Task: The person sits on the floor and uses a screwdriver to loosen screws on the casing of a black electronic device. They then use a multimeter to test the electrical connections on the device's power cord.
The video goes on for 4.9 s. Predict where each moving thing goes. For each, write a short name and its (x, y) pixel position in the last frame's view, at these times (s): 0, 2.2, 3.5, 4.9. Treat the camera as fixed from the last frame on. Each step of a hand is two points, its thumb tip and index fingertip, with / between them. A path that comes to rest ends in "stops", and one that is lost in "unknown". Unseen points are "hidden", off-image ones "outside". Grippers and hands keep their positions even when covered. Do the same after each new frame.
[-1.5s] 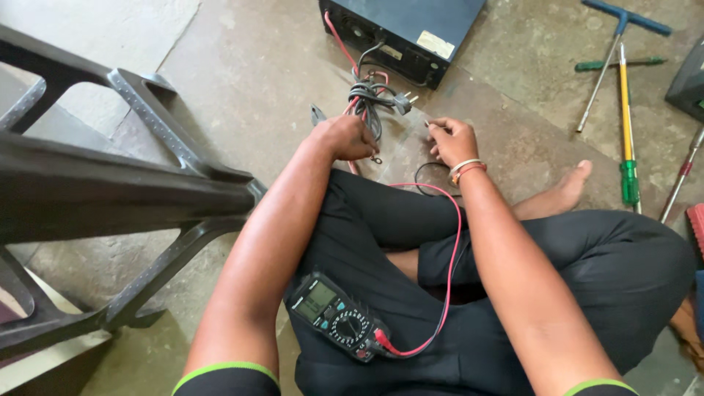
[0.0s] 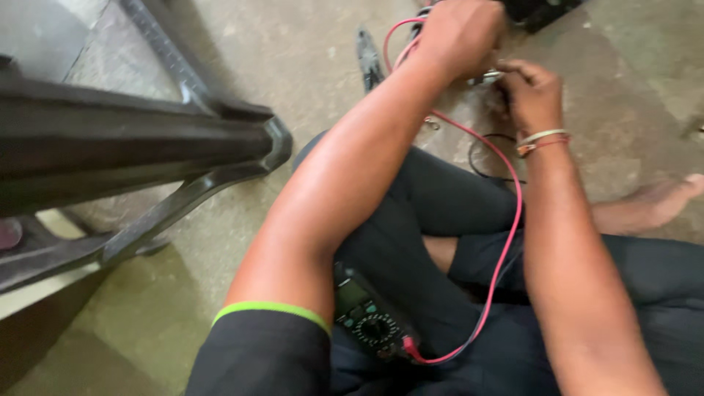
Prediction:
grey bundled power cord with plug: (475, 75) hidden hidden (446, 40)
black multimeter probe: (504, 84) (463, 121) (455, 118) (485, 85)
red multimeter probe with lead: (409, 49) hidden (432, 108) (404, 53)
right hand: (503, 72)/(495, 67) (438, 123)/(442, 112) (452, 123)/(459, 120) (477, 77)/(474, 76)

